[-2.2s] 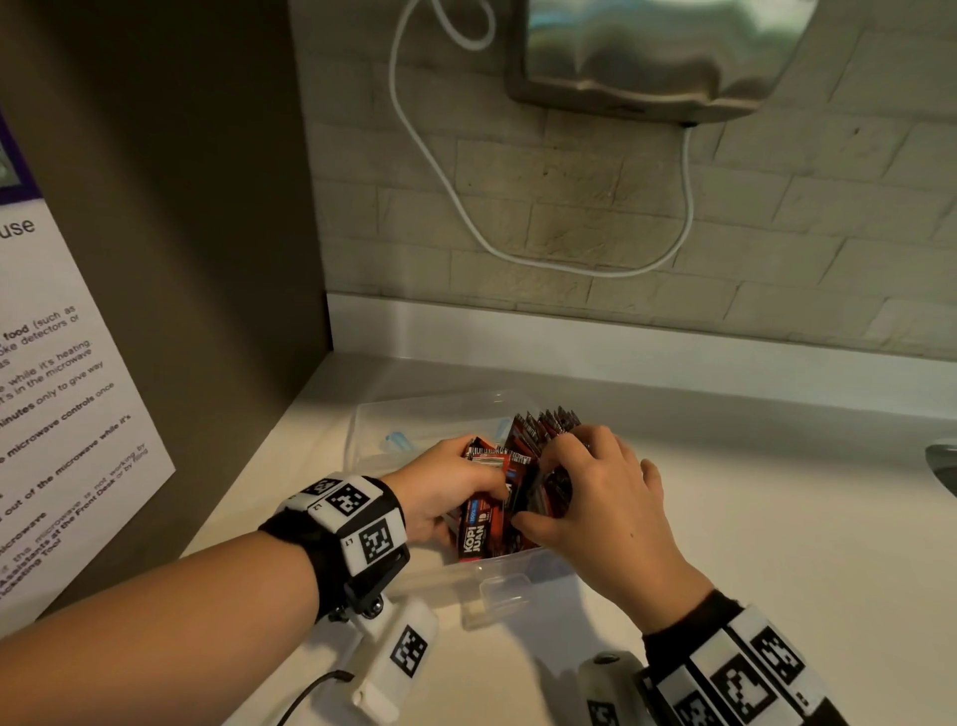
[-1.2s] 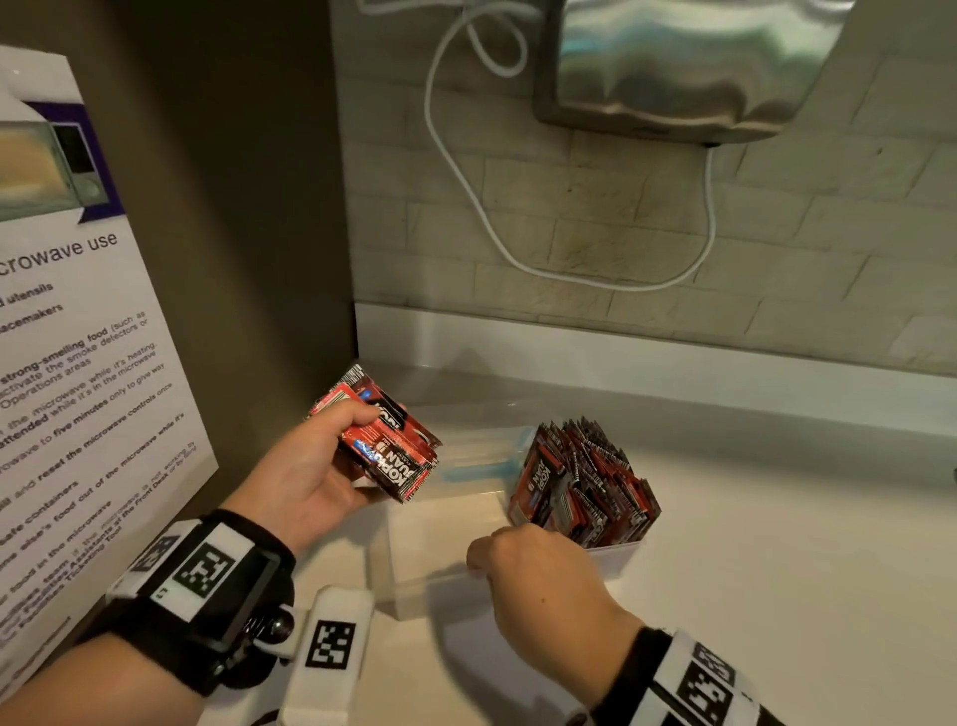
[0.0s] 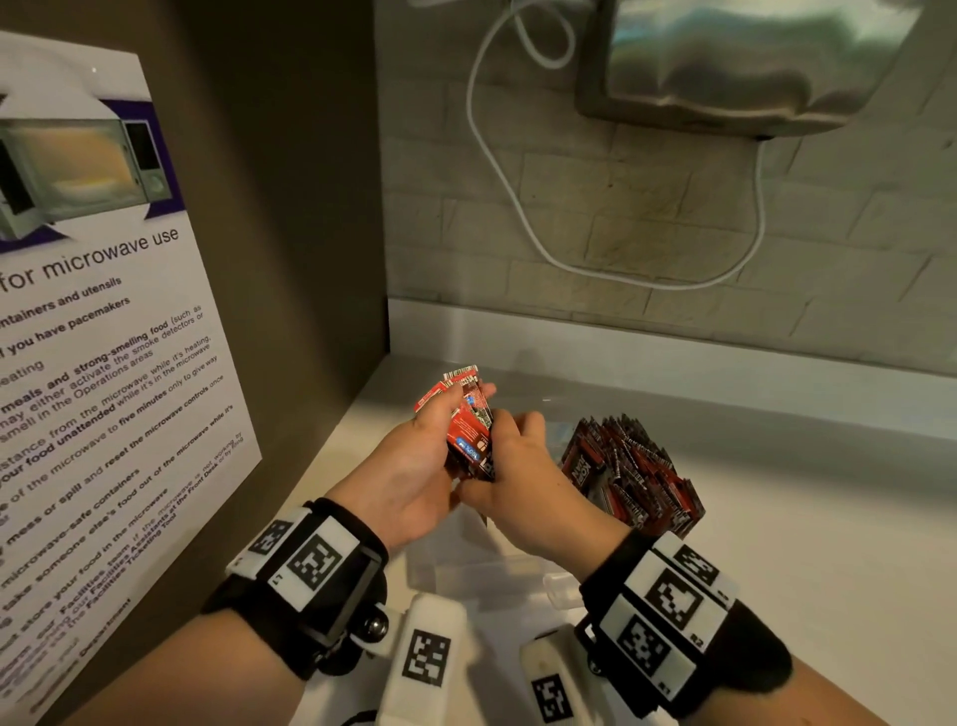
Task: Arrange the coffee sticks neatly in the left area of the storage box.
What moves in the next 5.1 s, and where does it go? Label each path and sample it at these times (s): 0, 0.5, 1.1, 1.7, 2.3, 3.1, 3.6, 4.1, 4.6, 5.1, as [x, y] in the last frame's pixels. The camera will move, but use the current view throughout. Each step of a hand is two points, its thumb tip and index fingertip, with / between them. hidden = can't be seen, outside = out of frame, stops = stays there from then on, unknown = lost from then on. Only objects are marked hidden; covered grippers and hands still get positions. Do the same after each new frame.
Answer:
bunch of red coffee sticks: [467, 424] [462, 420] [449, 405] [441, 394] [403, 421] [370, 428] [394, 462] stops
single Kopi Juan coffee stick: hidden hidden hidden hidden [433, 375] [477, 418] [465, 457] [461, 454] [453, 452] [448, 453]
left hand: [464, 383]/[505, 388] [500, 428]/[493, 413] [433, 394]/[467, 395] [462, 391]/[479, 383] [427, 410]/[441, 399] [419, 422]/[398, 405] [426, 470]/[423, 442] [425, 474]/[421, 441] [427, 474]/[425, 443] [426, 475]/[428, 445]
right hand: [457, 481]/[470, 426] [448, 474]/[463, 440] [411, 459]/[450, 422] [423, 458]/[441, 408] [456, 415]/[462, 401] [485, 426]/[480, 423] [448, 462]/[450, 467] [446, 444]/[456, 463] [432, 436]/[450, 465] [432, 444]/[446, 467]

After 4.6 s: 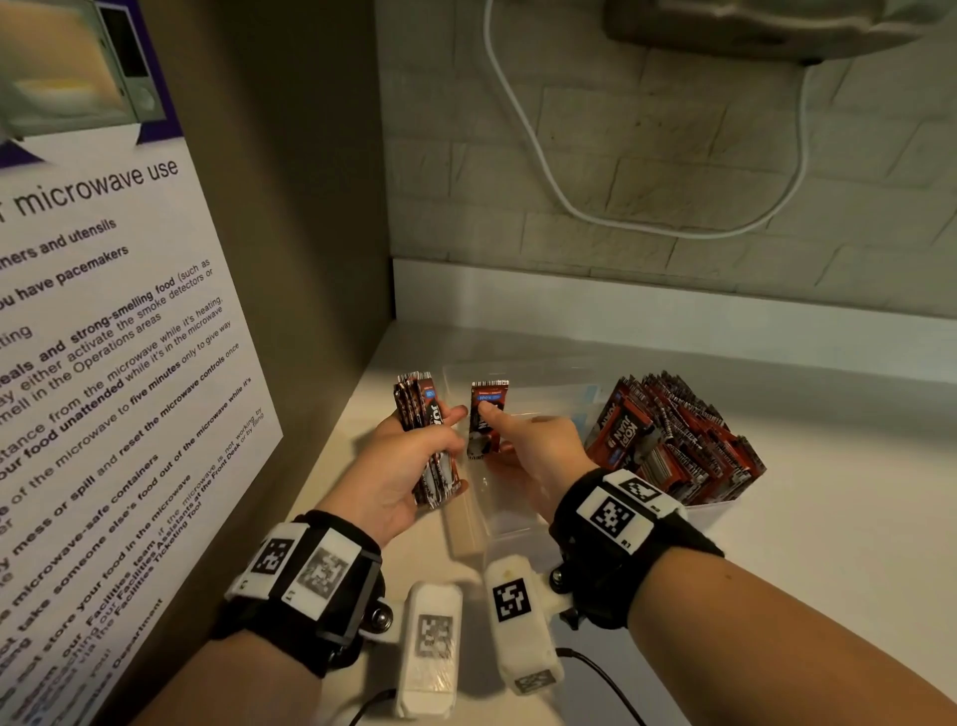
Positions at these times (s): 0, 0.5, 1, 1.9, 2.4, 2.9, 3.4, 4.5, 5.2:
bunch of red coffee sticks: [428, 439] [426, 440] [408, 426] [430, 415] [430, 406] [403, 404] [402, 413] [449, 403] [455, 402]
single Kopi Juan coffee stick: hidden hidden hidden [474, 411] [492, 402] [521, 400] [485, 424] hidden hidden
left hand: [464, 443]/[459, 411] [463, 445]/[462, 413] [451, 423]/[442, 399] [461, 382]/[462, 378] [438, 369]/[461, 368] [439, 396]/[436, 385] [433, 397]/[426, 392] [470, 400]/[473, 382] [456, 389]/[467, 378]
right hand: [464, 403]/[480, 433] [463, 412]/[477, 436] [486, 399]/[505, 427] [459, 416]/[472, 414] [483, 403]/[496, 400] [530, 402]/[525, 403] [489, 439]/[506, 430] [470, 398]/[461, 392] [487, 397]/[478, 384]

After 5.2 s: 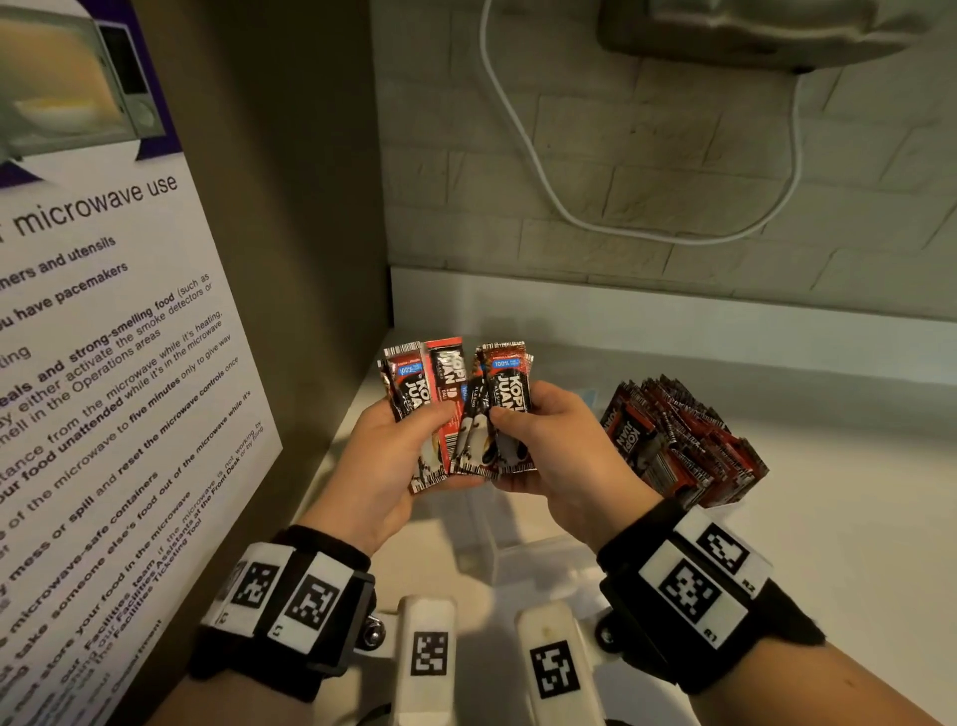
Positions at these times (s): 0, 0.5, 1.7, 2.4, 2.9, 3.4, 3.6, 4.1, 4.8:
bunch of red coffee sticks: [456, 412] [461, 403] [451, 394] [475, 411] [468, 398] [460, 402] [466, 402] [469, 405] [482, 408]
left hand: [457, 399]/[468, 387] [457, 394]/[460, 389] [417, 369]/[412, 353] [471, 392]/[481, 394] [467, 409]/[464, 381] [479, 422]/[468, 384] [479, 423]/[469, 382] [491, 429]/[481, 383] [453, 358]/[493, 376]
right hand: [488, 407]/[479, 394] [498, 398]/[493, 370] [511, 397]/[501, 368] [510, 399]/[497, 370] [513, 387]/[500, 367] [521, 392]/[516, 384] [505, 399]/[483, 385] [502, 401]/[480, 390] [482, 397]/[464, 383]

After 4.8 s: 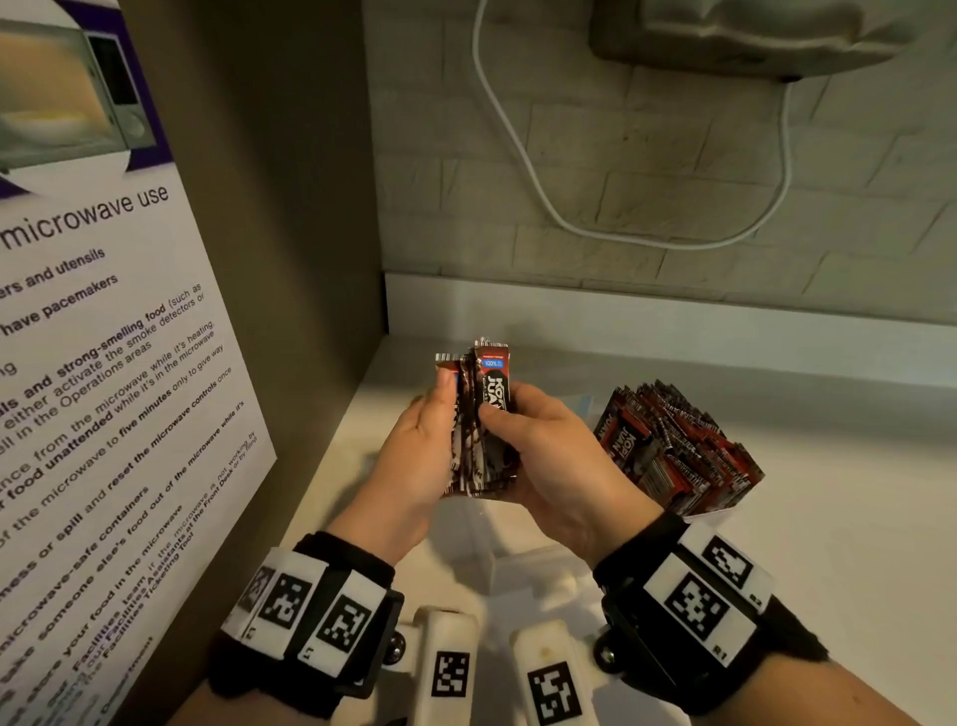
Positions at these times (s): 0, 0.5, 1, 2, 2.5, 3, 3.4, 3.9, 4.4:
bunch of red coffee sticks: [478, 419] [530, 429] [489, 455] [491, 450] [491, 447] [518, 457] stops
left hand: [449, 366]/[489, 383] [446, 395]/[448, 383] [487, 456]/[450, 392] [480, 471]/[472, 405] [483, 470]/[465, 405] [436, 380]/[419, 351] [689, 513]/[596, 394] [665, 505]/[612, 424] [646, 496]/[630, 434]
right hand: [478, 405]/[460, 390] [518, 434]/[513, 409] [481, 470]/[464, 475] [482, 475]/[475, 470] [483, 479]/[477, 480] [537, 422]/[549, 375] [676, 401]/[661, 322] [664, 539]/[610, 394] [645, 507]/[608, 414]

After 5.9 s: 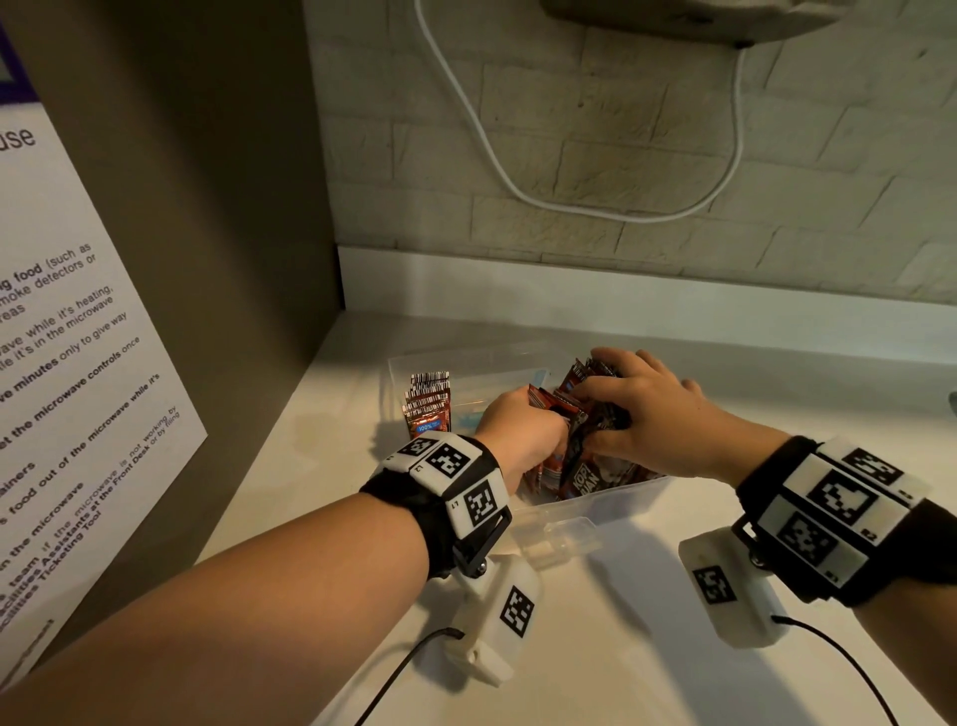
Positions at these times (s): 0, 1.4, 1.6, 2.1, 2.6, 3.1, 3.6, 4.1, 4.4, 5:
bunch of red and black coffee sticks: [556, 427] [510, 352] [499, 363] [424, 375] [401, 380] [326, 366] [391, 450] [402, 436] [374, 426] [369, 397]
single Kopi Juan coffee stick: hidden hidden [515, 356] [470, 360] [493, 397] [475, 402] [441, 465] [445, 446] [437, 448] [434, 480]
left hand: [558, 449]/[574, 420] [549, 357]/[552, 363] [527, 341]/[547, 350] [477, 344]/[493, 345] [481, 403]/[451, 364] [383, 333]/[372, 344] [441, 432]/[449, 419] [450, 420]/[454, 414] [424, 402]/[416, 399] [417, 374]/[419, 370]
right hand: [579, 440]/[558, 390] [518, 399]/[516, 372] [515, 383]/[489, 388] [468, 389]/[474, 361] [507, 381]/[490, 376] [487, 399]/[481, 399] [436, 471]/[456, 441] [429, 461]/[437, 441] [426, 475]/[439, 449] [393, 428]/[413, 382]

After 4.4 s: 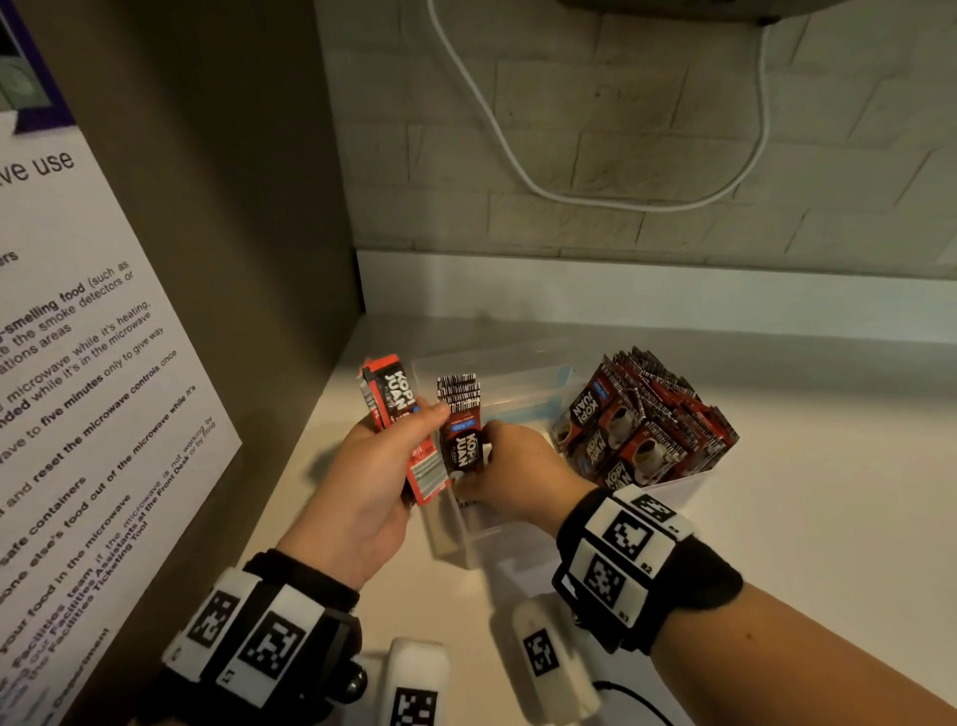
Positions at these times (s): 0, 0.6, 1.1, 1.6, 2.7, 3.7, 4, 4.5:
bunch of red and black coffee sticks: [405, 430] [399, 401] [400, 399] [384, 435] [429, 420] [408, 451] [409, 451] [379, 408]
single Kopi Juan coffee stick: [465, 449] [468, 483] [468, 483] hidden hidden hidden hidden hidden
single Kopi Juan coffee stick: hidden [424, 382] [455, 380] [474, 466] [479, 505] hidden hidden hidden
single Kopi Juan coffee stick: hidden hidden hidden hidden [468, 405] [477, 473] [469, 478] [473, 488]
left hand: [453, 404]/[445, 401] [446, 376]/[447, 372] [466, 389]/[449, 384] [424, 412]/[408, 410] [480, 418]/[473, 394] [447, 413]/[469, 420] [450, 410]/[465, 418] [432, 382]/[425, 371]
right hand: [456, 476]/[467, 450] [426, 432]/[444, 385] [474, 420]/[451, 406] [500, 484]/[495, 480] [455, 383]/[463, 370] [495, 473]/[500, 461] [481, 479]/[494, 472] [441, 429]/[459, 389]

